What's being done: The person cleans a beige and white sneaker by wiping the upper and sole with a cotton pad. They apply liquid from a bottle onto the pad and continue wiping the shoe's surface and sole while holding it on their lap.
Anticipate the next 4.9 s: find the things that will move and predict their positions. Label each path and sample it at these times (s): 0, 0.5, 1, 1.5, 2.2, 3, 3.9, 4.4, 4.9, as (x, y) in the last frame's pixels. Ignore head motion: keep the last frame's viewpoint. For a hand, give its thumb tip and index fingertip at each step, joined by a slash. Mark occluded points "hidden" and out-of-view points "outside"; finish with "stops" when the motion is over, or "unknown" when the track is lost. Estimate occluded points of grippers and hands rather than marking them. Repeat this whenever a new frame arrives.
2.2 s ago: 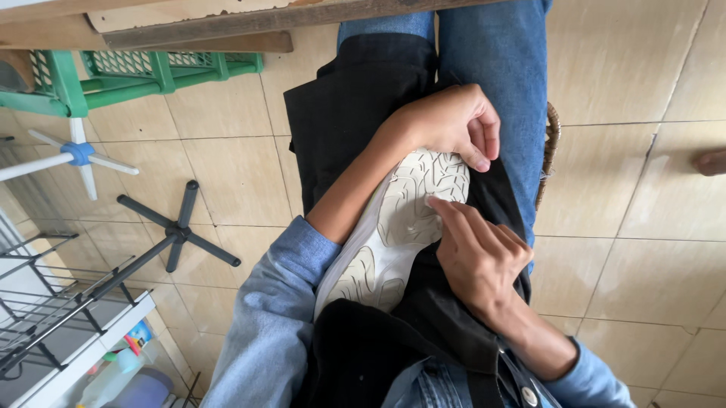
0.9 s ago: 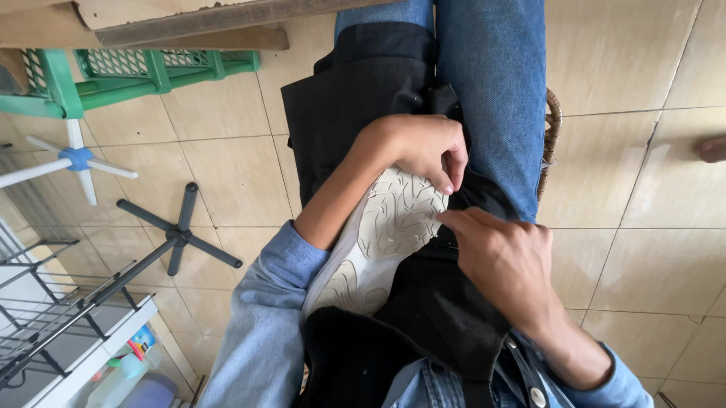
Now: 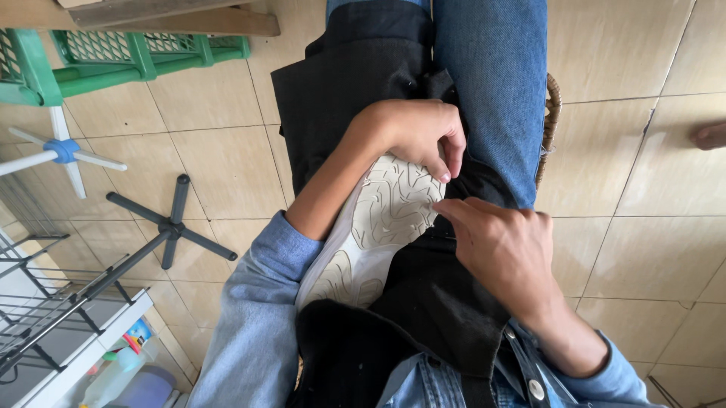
beige and white sneaker: (370, 232) (374, 233) (371, 231) (354, 229) (359, 236) (368, 236) (350, 166) stops
white cotton pad: (433, 206) (441, 204) (426, 195) (411, 174) (399, 176) (433, 174) (522, 153) (679, 48) hidden
left hand: (449, 184)/(460, 178) (451, 182)/(462, 177) (454, 179)/(463, 175) (438, 99)/(470, 135) (423, 97)/(459, 133) (424, 100)/(452, 135) (516, 192)/(528, 166) unknown
right hand: (447, 207)/(446, 211) (455, 206)/(447, 203) (455, 192)/(430, 197) (428, 173)/(414, 173) (433, 171)/(408, 175) (446, 174)/(434, 170) (535, 149)/(549, 131) (646, 124)/(723, 38) unknown

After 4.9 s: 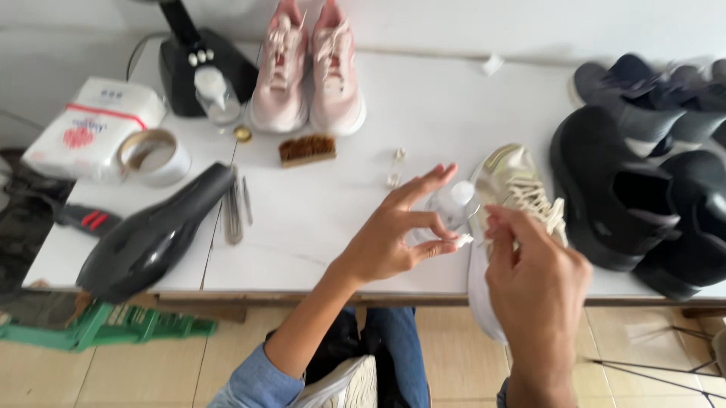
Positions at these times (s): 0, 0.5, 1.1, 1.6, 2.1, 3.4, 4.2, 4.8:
white cotton pad: (463, 239) (472, 228) (471, 232) (376, 192) (381, 227) (355, 226) (355, 228) (368, 236)
thin metal pick: (481, 215) (482, 207) (483, 196) (377, 230) (349, 233) stops
clear plastic bottle with white cap: (449, 209) (451, 208) (454, 214) (448, 210) (448, 210) (420, 225) (387, 237) (414, 222)
left hand: (455, 248)/(444, 247) (463, 240)/(458, 236) (469, 239)/(465, 235) (379, 206)/(367, 201) (372, 222)/(373, 222) (349, 231)/(354, 219) (357, 239)/(354, 227) (363, 248)/(366, 232)
right hand: (502, 224)/(488, 212) (500, 225)/(488, 212) (495, 215)/(489, 208) (395, 255)/(382, 239) (419, 215)/(475, 174) (407, 218)/(353, 207) (389, 242)/(364, 218) (399, 231)/(444, 195)

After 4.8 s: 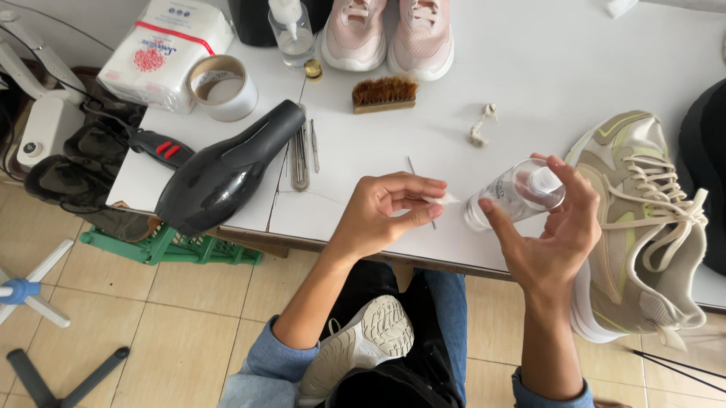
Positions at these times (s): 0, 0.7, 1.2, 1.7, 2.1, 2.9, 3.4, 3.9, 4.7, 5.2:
beige and white sneaker: (361, 346) (361, 346) (361, 346) (361, 346) (361, 346) (361, 346) (357, 402) outside outside outside
white cotton pad: (446, 201) (407, 216) (421, 267) (451, 336) (454, 351) (440, 340) (404, 386) (401, 400) (422, 386) (401, 379)
thin metal pick: (421, 192) (423, 192) (469, 269) (453, 343) (479, 375) (455, 356) hidden hidden hidden hidden
clear plastic bottle with white cap: (514, 194) (501, 212) (501, 212) hidden hidden hidden hidden hidden hidden hidden
left hand: (439, 213)/(444, 195) (405, 224)/(408, 201) (416, 279)/(421, 267) (445, 343)/(450, 328) (448, 361)/(450, 347) (440, 343)/(436, 338) (435, 333)/(432, 349) (447, 379)/(436, 382) stops
right hand: (484, 199)/(556, 165) (439, 202)/(436, 186) (489, 280)/(494, 255) (462, 344)/(464, 347) (465, 352)/(464, 354) (441, 350)/(453, 335) (416, 396)/(409, 387) (415, 405)/(404, 407) (438, 390)/(425, 387) (418, 384)/(403, 379)

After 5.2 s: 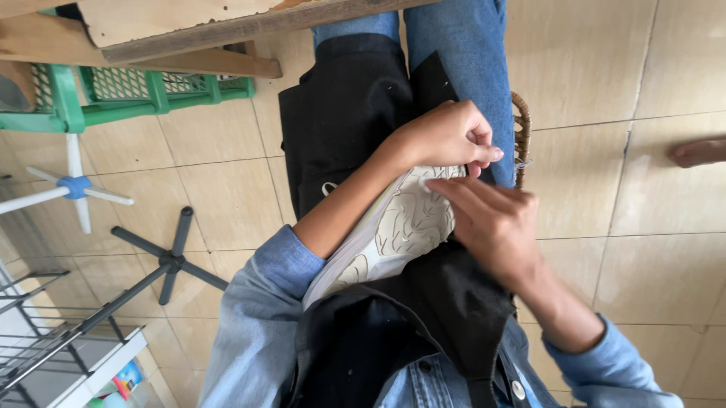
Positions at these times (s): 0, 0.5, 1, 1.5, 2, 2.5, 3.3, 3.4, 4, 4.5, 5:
beige and white sneaker: (383, 238) (380, 234) (377, 226) (383, 221) (377, 224) (364, 246) (367, 247) (366, 247) (369, 243) (367, 240) (337, 231)
white cotton pad: (427, 185) (447, 191) (504, 161) (456, 198) (490, 186) (443, 201) (454, 208) (451, 210) (465, 221) (453, 217) (411, 196)
left hand: (501, 160)/(488, 170) (503, 131)/(495, 159) (509, 134)/(496, 160) (503, 121)/(495, 153) (492, 118)/(489, 143) (477, 170)/(470, 206) (476, 169)/(480, 200) (476, 168)/(479, 201) (452, 180)/(461, 203) (445, 177)/(448, 196) (404, 155)/(417, 153)
right hand: (454, 185)/(430, 184) (460, 191)/(449, 193) (523, 163)/(513, 160) (476, 201)/(462, 200) (507, 189)/(494, 181) (461, 207)/(450, 208) (470, 211)/(460, 212) (468, 212)/(456, 213) (476, 228)/(468, 221) (465, 218)/(455, 218) (423, 198)/(413, 195)

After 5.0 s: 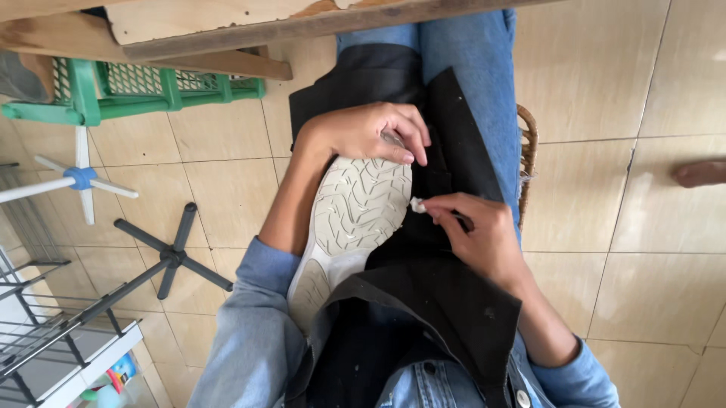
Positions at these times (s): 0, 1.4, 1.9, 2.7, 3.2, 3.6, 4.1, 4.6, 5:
beige and white sneaker: (344, 236) (386, 250) (384, 242) (385, 245) (381, 246) (382, 244) (368, 225) (369, 184) (369, 184)
white cotton pad: (417, 205) (422, 201) (457, 181) (483, 174) (397, 232) (414, 242) (396, 351) (383, 335) (376, 326)
left hand: (413, 165)/(426, 163) (503, 192)/(491, 200) (510, 121)/(492, 188) (504, 132)/(495, 194) (502, 132)/(493, 191) (502, 151)/(489, 192) (383, 206)/(393, 154) (362, 151)/(363, 96) (359, 152)/(359, 97)
right hand: (429, 208)/(420, 204) (454, 205)/(434, 209) (470, 186)/(460, 182) (507, 178)/(491, 171) (422, 233)/(412, 234) (449, 237)/(426, 252) (415, 347)/(404, 354) (403, 333)/(390, 335) (393, 327)/(378, 321)

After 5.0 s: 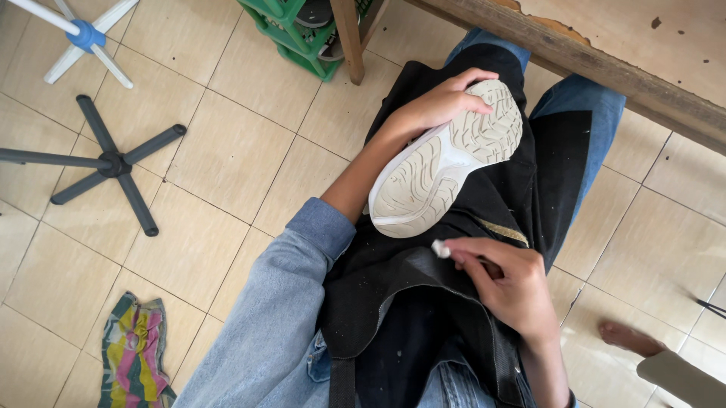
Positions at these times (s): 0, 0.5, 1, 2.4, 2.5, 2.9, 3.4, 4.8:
beige and white sneaker: (447, 159) (450, 171) (450, 182) (441, 187) (441, 187) (441, 187) (441, 187) (448, 183)
white cotton pad: (440, 248) (419, 197) (442, 217) (542, 176) (539, 176) (534, 174) (553, 167) (429, 220)
left hand: (491, 107)/(500, 79) (489, 173)/(508, 113) (498, 173)/(507, 130) (538, 177)/(554, 167) (533, 175)/(548, 166) (532, 167)/(537, 157) (550, 191)/(526, 161) (488, 191)/(513, 168)
right hand: (457, 255)/(446, 243) (447, 202)/(427, 199) (460, 220)/(453, 214) (550, 180)/(552, 185) (557, 178)/(550, 183) (517, 171)/(556, 163) (558, 173)/(565, 178) (455, 223)/(432, 221)

